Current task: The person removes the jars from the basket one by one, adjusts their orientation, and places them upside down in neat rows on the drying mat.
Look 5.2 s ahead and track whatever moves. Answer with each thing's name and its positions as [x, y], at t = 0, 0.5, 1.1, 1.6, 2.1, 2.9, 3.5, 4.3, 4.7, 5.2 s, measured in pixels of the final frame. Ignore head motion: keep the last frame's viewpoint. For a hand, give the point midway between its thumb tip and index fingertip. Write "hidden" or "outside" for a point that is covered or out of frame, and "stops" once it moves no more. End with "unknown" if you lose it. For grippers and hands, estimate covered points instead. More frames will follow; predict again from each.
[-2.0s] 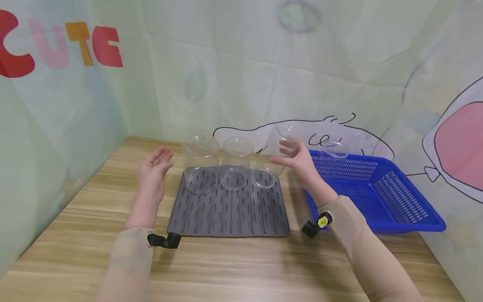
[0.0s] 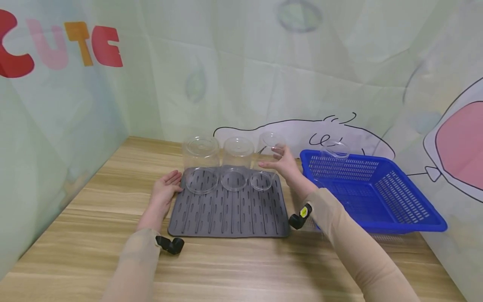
tall clear plastic jar: [330, 168] [330, 168] [330, 168] [330, 168] [330, 168] [331, 169] [331, 167] [340, 153] [340, 141] [319, 126]
right hand: [258, 154] [266, 149] [320, 127] [339, 138] [328, 155] [317, 160] [318, 159] [329, 143] [326, 131] [305, 124]

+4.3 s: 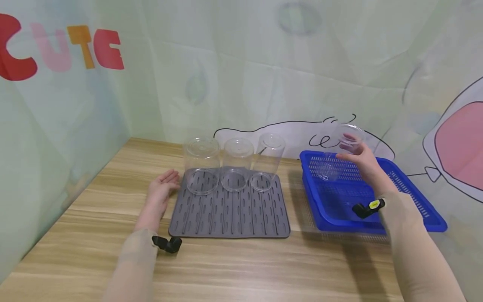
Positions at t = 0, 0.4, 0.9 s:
tall clear plastic jar: [339, 154] [339, 142] [318, 127]
left hand: [168, 177] [161, 163] [162, 142]
right hand: [328, 143] [326, 132] [305, 125]

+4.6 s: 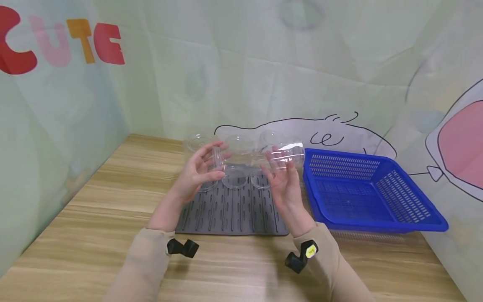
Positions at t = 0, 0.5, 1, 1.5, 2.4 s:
tall clear plastic jar: [259, 156] [255, 155] [230, 160] [217, 171] [196, 190]
left hand: [215, 158] [205, 148] [165, 140] [166, 161] [174, 176]
right hand: [276, 152] [273, 145] [248, 142] [216, 155] [189, 174]

